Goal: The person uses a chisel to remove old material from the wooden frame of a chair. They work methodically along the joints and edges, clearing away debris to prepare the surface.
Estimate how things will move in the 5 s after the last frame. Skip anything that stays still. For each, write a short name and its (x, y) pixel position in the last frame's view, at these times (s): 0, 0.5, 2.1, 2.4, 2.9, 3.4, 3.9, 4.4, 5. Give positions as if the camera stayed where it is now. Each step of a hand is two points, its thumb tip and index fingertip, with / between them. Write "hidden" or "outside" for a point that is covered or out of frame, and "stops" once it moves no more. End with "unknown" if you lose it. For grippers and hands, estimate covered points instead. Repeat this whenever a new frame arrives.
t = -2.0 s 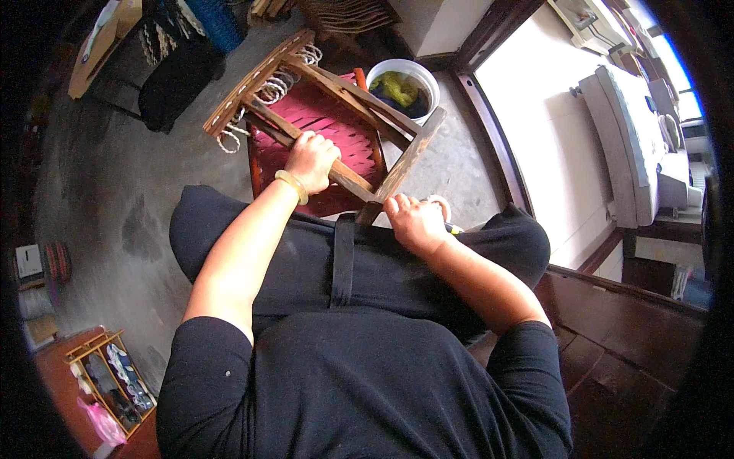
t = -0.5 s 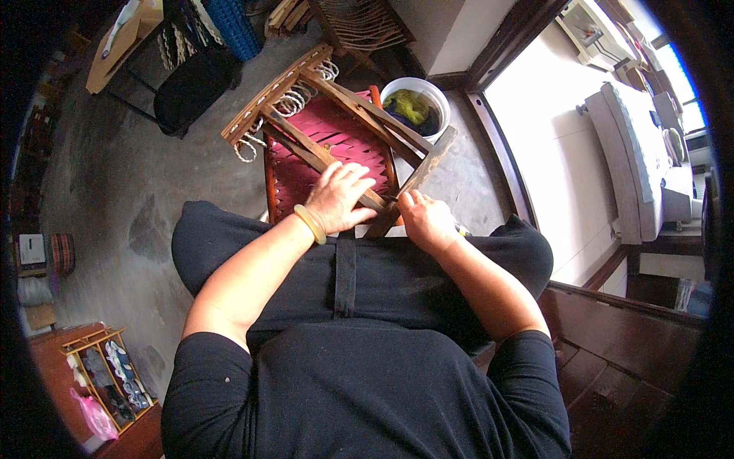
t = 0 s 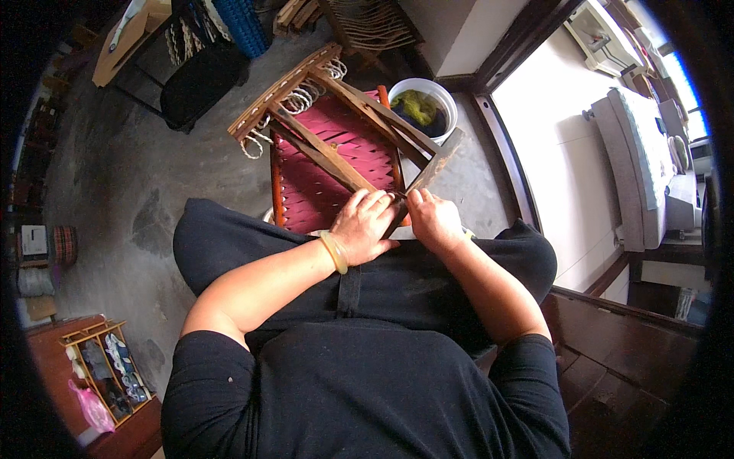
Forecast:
yellow and black utility knife: (450, 225) (449, 222) hidden hidden (428, 235) (414, 248) (417, 250) (417, 254) (432, 235)
left hand: (394, 243)/(397, 211) (380, 287)/(377, 281) (377, 261)/(382, 245) (380, 261)/(382, 244) (384, 262)/(380, 238) stops
right hand: (412, 213)/(416, 202) (410, 210)/(414, 200) (391, 264)/(394, 258) (389, 259)/(391, 256) (417, 228)/(420, 226) (403, 247)/(403, 239) (408, 247)/(409, 241) (409, 254)/(408, 247) (419, 231)/(420, 224)

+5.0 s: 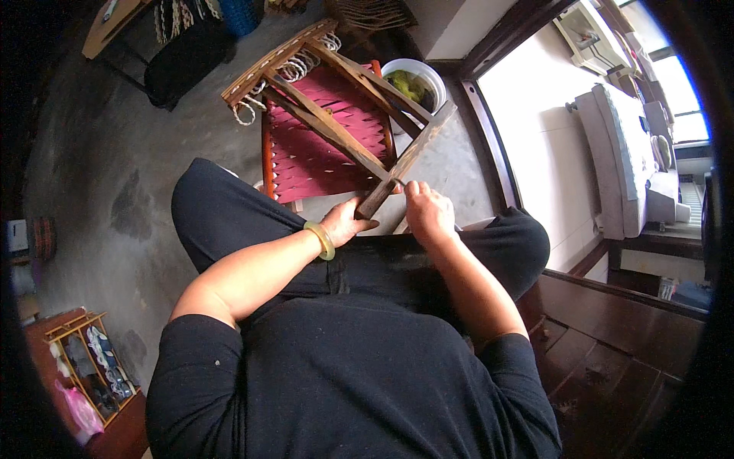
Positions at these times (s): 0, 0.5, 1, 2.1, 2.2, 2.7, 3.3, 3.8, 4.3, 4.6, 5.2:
yellow and black utility knife: (424, 204) (420, 204) (417, 207) hidden hidden (435, 210) (432, 214) (445, 185) (426, 197) (445, 184) (422, 135)
right hand: (411, 200)/(412, 193) (404, 200)/(405, 193) (402, 202)/(403, 194) (397, 206)/(398, 198) (388, 221)/(385, 211) (399, 192)/(404, 185) (399, 202)/(398, 192) (408, 187)/(403, 179) (398, 183)/(400, 179) (411, 181)/(404, 172) (391, 169)/(384, 162)

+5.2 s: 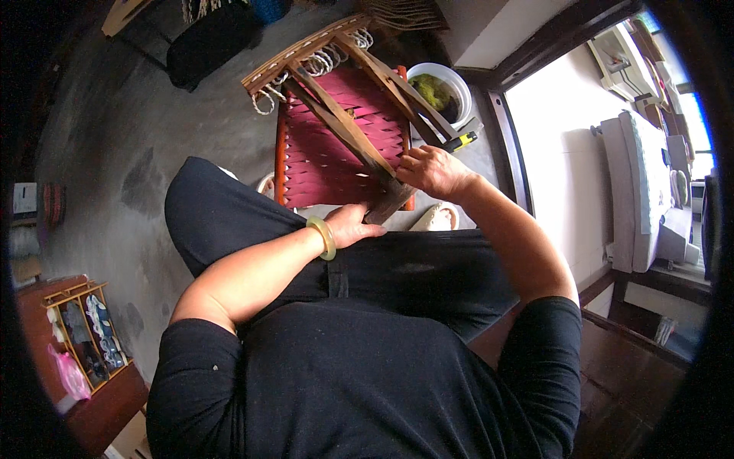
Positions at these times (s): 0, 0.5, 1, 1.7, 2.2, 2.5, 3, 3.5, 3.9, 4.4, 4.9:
yellow and black utility knife: (447, 148) (436, 143) (446, 153) (448, 155) (436, 150) (454, 160) (453, 159) (456, 158) (451, 161) (447, 160) (458, 161)
left hand: (384, 232)/(376, 206) (381, 235)/(369, 216) (379, 235)/(372, 217) (376, 234)/(366, 219) (380, 234)/(365, 222) (377, 234)/(367, 218) stops
right hand: (410, 179)/(404, 171) (399, 176)/(394, 167) (408, 187)/(406, 181) (408, 194)/(405, 185) (394, 181)/(391, 173) (415, 195)/(415, 187) (405, 181)/(404, 173) (414, 189)/(412, 181) (403, 185)/(403, 177) (399, 180)/(396, 171) (415, 190)/(414, 184)

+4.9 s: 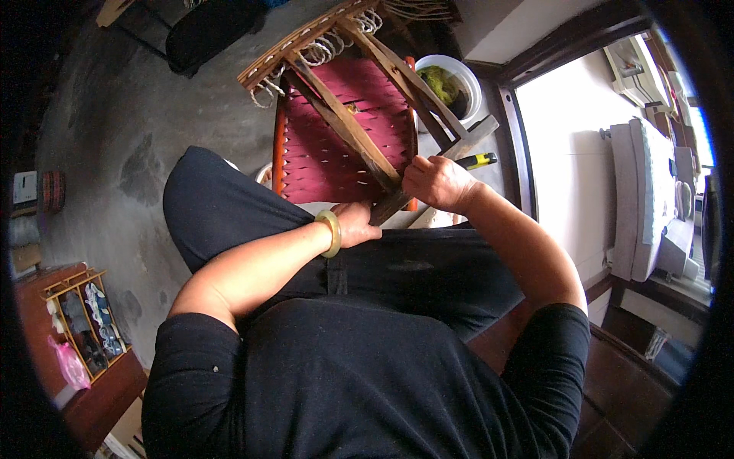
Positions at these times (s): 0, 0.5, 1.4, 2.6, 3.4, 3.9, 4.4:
yellow and black utility knife: (463, 164) (468, 164) (466, 167) (460, 165) (442, 151) (432, 149) (467, 210)
left hand: (375, 234)/(368, 212) (376, 232)/(366, 212) (375, 233)/(367, 208) (378, 231)/(368, 208) (377, 230)/(364, 214) (379, 232)/(364, 216) (364, 233)/(348, 217)
right hand: (417, 191)/(416, 185) (420, 192)/(418, 184) (417, 190)/(417, 184) (412, 190)/(412, 183) (389, 172)/(388, 163) (376, 168)/(376, 161) (418, 206)/(417, 198)

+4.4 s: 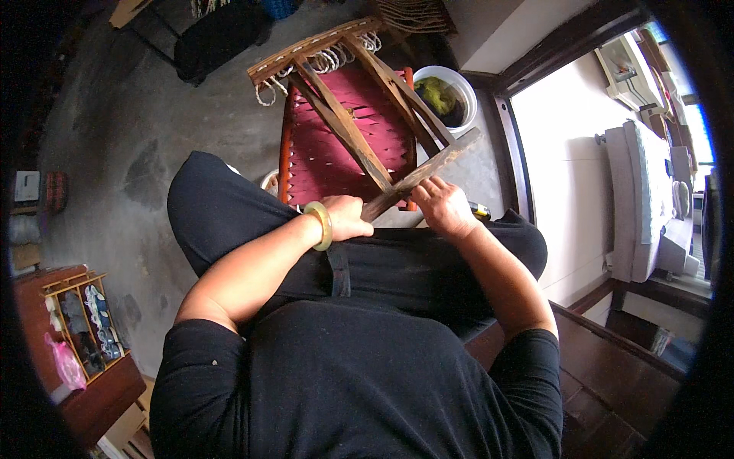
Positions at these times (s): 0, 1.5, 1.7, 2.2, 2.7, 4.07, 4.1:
yellow and black utility knife: (464, 207) (452, 175) (457, 171) (432, 185) (431, 186) (444, 174) (449, 170)
left hand: (366, 231)/(350, 217) (340, 221)/(321, 204) (340, 222)/(323, 207) (334, 220)/(324, 209) (335, 220)/(325, 210) (343, 223)/(332, 213) (342, 222)/(332, 213)
right hand: (417, 204)/(417, 196) (447, 169)/(446, 176) (452, 163)/(452, 175) (425, 177)/(433, 184) (424, 182)/(430, 186) (434, 170)/(439, 176) (442, 165)/(446, 172)

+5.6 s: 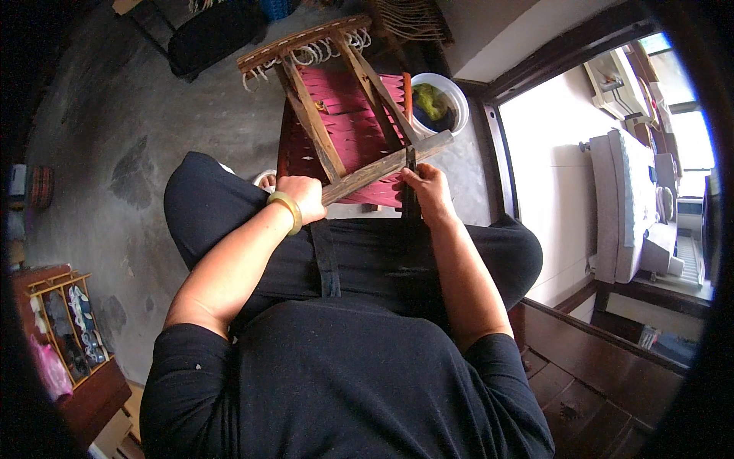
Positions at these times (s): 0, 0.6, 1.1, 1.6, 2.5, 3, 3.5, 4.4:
yellow and black utility knife: (411, 178) (419, 165) (421, 159) (393, 177) (412, 160) (430, 153) (425, 159) (409, 167)
left hand: (320, 210)/(310, 198) (322, 211)/(313, 199) (328, 209)/(318, 198) (335, 208)/(326, 200) (336, 207)/(327, 199) (338, 206)/(327, 198) (337, 212)/(327, 204) (333, 207)/(325, 198)
right hand: (402, 169)/(402, 174) (414, 162)/(419, 173) (413, 158)/(417, 175) (389, 182)/(395, 172) (406, 164)/(417, 171) (422, 156)/(421, 170) (418, 160)/(428, 166) (410, 170)/(413, 171)

